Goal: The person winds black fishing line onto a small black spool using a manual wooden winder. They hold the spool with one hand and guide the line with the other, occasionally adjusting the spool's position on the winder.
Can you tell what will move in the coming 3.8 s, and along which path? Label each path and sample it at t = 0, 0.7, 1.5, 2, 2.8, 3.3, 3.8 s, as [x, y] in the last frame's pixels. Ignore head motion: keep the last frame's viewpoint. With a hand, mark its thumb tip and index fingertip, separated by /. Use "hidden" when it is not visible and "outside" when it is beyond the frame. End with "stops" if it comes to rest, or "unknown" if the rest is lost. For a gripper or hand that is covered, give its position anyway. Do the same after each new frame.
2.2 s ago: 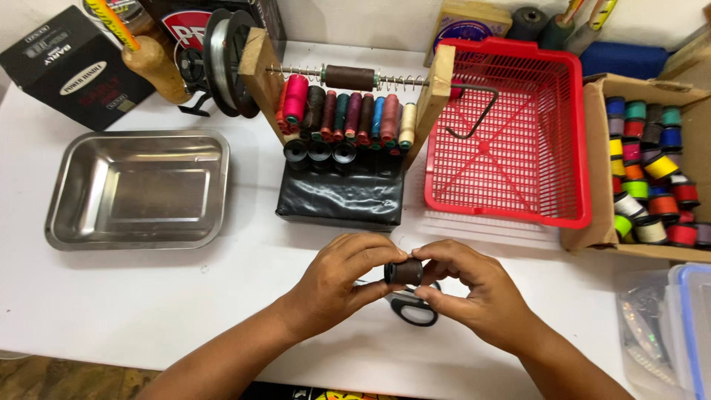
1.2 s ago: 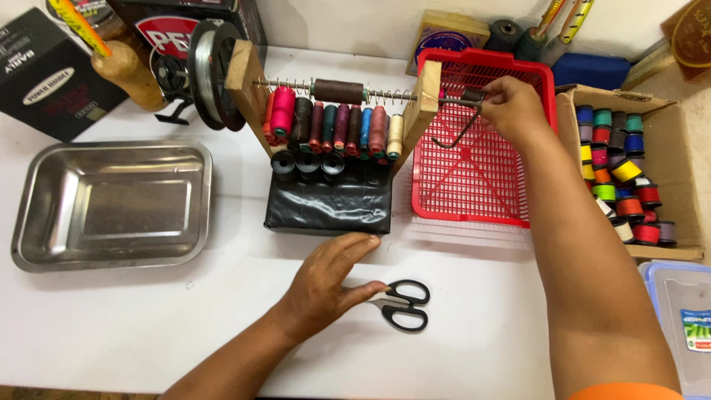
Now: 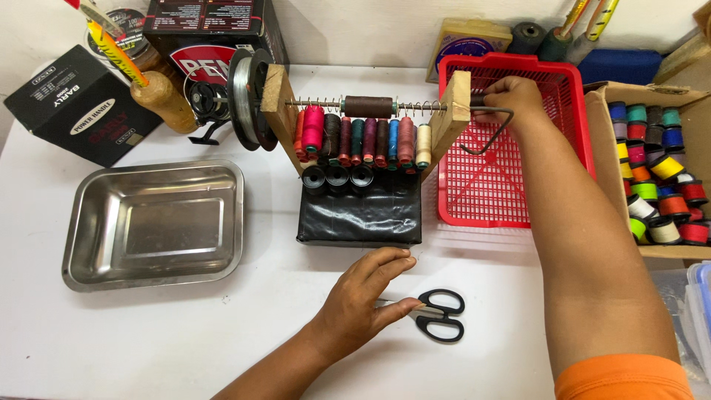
left hand: [419, 303]/[413, 261] [418, 302]/[412, 262] [417, 298]/[411, 261] [417, 300]/[412, 261] [417, 298]/[411, 263] [339, 230]/[265, 171] [356, 244]/[290, 180]
right hand: [483, 101]/[482, 94] [485, 96]/[489, 89] [460, 100]/[459, 88] [463, 95]/[464, 88] [495, 213]/[507, 202] [488, 216]/[497, 221] [488, 217]/[500, 218]

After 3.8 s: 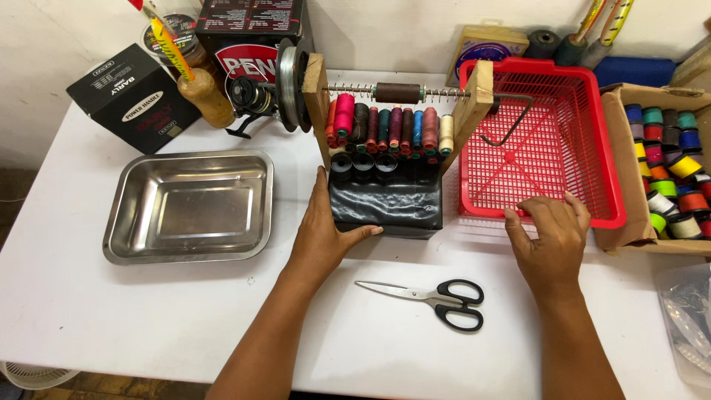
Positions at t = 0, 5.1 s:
left hand: [380, 229]/[319, 168] [389, 180]/[386, 182]

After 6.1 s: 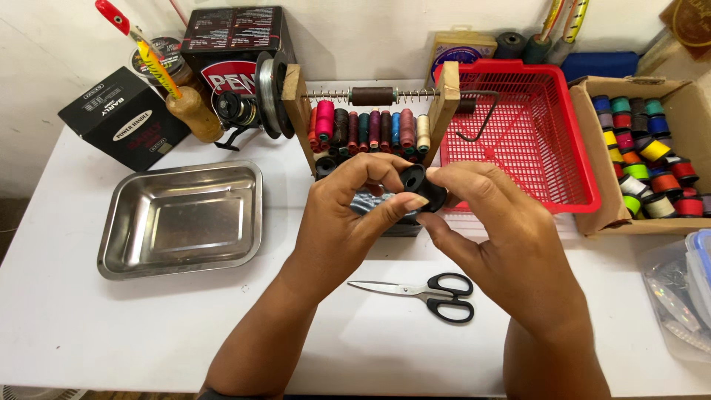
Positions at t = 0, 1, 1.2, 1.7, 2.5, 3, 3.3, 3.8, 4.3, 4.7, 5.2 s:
small black plastic spool: [423, 188] [445, 175] [510, 150] [518, 157] [457, 160] [427, 170] [448, 163] [422, 188] [412, 193] stops
left hand: [417, 198]/[397, 195] [402, 193]/[411, 165] [358, 176]/[363, 173] [384, 199]/[367, 190] [376, 165]/[373, 173] [373, 171]/[373, 177] [368, 202]/[366, 184] [413, 222]/[414, 155] [408, 214]/[405, 174] [405, 217]/[407, 179] [407, 211]/[407, 182]
right hand: [421, 214]/[431, 173] [441, 198]/[443, 145] [511, 164]/[507, 124] [505, 179]/[520, 121] [454, 177]/[452, 134] [428, 191]/[424, 157] [445, 181]/[443, 146] [422, 209]/[420, 171] [409, 210]/[415, 175] [405, 221]/[415, 181] [409, 217]/[411, 179]

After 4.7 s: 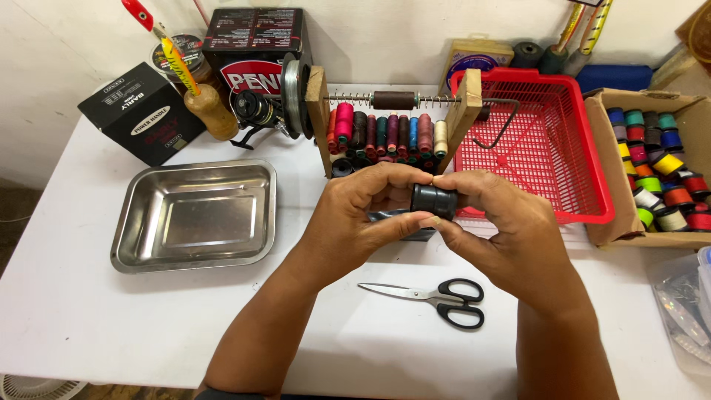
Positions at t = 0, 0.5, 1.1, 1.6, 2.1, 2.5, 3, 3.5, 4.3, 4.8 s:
small black plastic spool: [433, 201] [430, 199] [427, 201] [451, 176] [520, 158] [505, 158] [435, 173] [397, 187] [390, 193] [384, 213]
left hand: [428, 220]/[430, 183] [429, 214]/[430, 186] [426, 217]/[424, 190] [419, 207]/[409, 146] [406, 217]/[405, 197] [402, 192]/[413, 180] [367, 179]/[368, 161] [372, 178]/[389, 159] [371, 179]/[390, 153] [362, 170]/[371, 142]
right hand: [426, 224]/[438, 185] [430, 220]/[434, 182] [425, 221]/[431, 184] [449, 195]/[455, 160] [513, 173]/[534, 148] [503, 169]/[508, 142] [441, 187]/[428, 168] [402, 211]/[390, 194] [378, 224]/[377, 206] [384, 238]/[379, 235]

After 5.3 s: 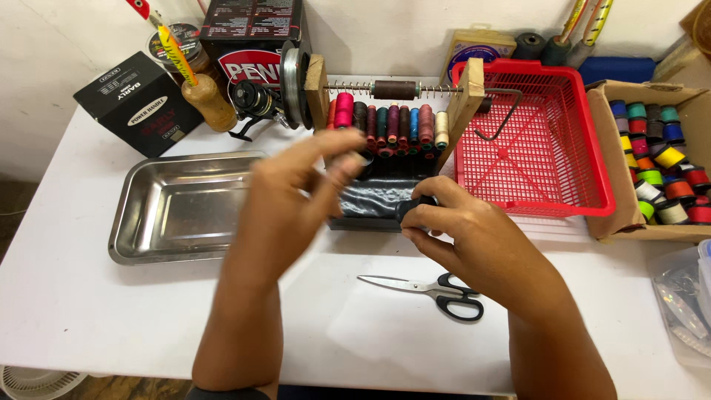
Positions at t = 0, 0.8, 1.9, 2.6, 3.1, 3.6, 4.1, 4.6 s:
small black plastic spool: [416, 211] [457, 201] [456, 180] [440, 178] [428, 186] [412, 206] [404, 217] [402, 217]
left hand: [356, 165]/[364, 143] [446, 221]/[437, 212] [424, 207]/[417, 211] [398, 196]/[399, 200] [397, 205]/[395, 204] [392, 210]/[393, 212] [386, 216]/[384, 222] [383, 208]/[387, 215]
right hand: [408, 235]/[407, 237] [446, 223]/[456, 223] [460, 210]/[443, 196] [446, 199]/[439, 167] [438, 205]/[427, 178] [421, 221]/[410, 196] [416, 232]/[396, 204] [414, 236]/[405, 205]

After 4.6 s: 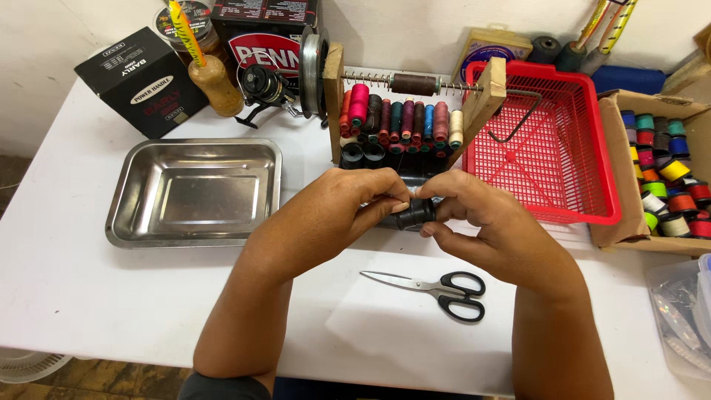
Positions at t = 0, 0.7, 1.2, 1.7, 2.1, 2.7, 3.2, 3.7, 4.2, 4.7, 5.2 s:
small black plastic spool: [416, 213] [413, 220] [409, 218] [405, 221] [412, 220] [478, 172] [469, 156] [432, 170] [421, 192] [416, 184] [416, 183]
left hand: [398, 204]/[402, 210] [404, 207]/[404, 211] [394, 201]/[401, 206] [393, 204]/[396, 208] [403, 198]/[405, 205] [441, 207]/[446, 204] [437, 224]/[438, 218] [431, 201]/[422, 201] [411, 177]/[408, 179] [407, 168]/[404, 171] [403, 163]/[403, 165]
right hand: [426, 233]/[420, 201] [423, 233]/[406, 219] [418, 230]/[404, 213] [409, 234]/[403, 216] [410, 234]/[414, 214] [489, 178]/[494, 160] [479, 162]/[482, 147] [437, 183]/[439, 163] [417, 209]/[415, 185] [421, 203]/[416, 171] [420, 204]/[418, 168]

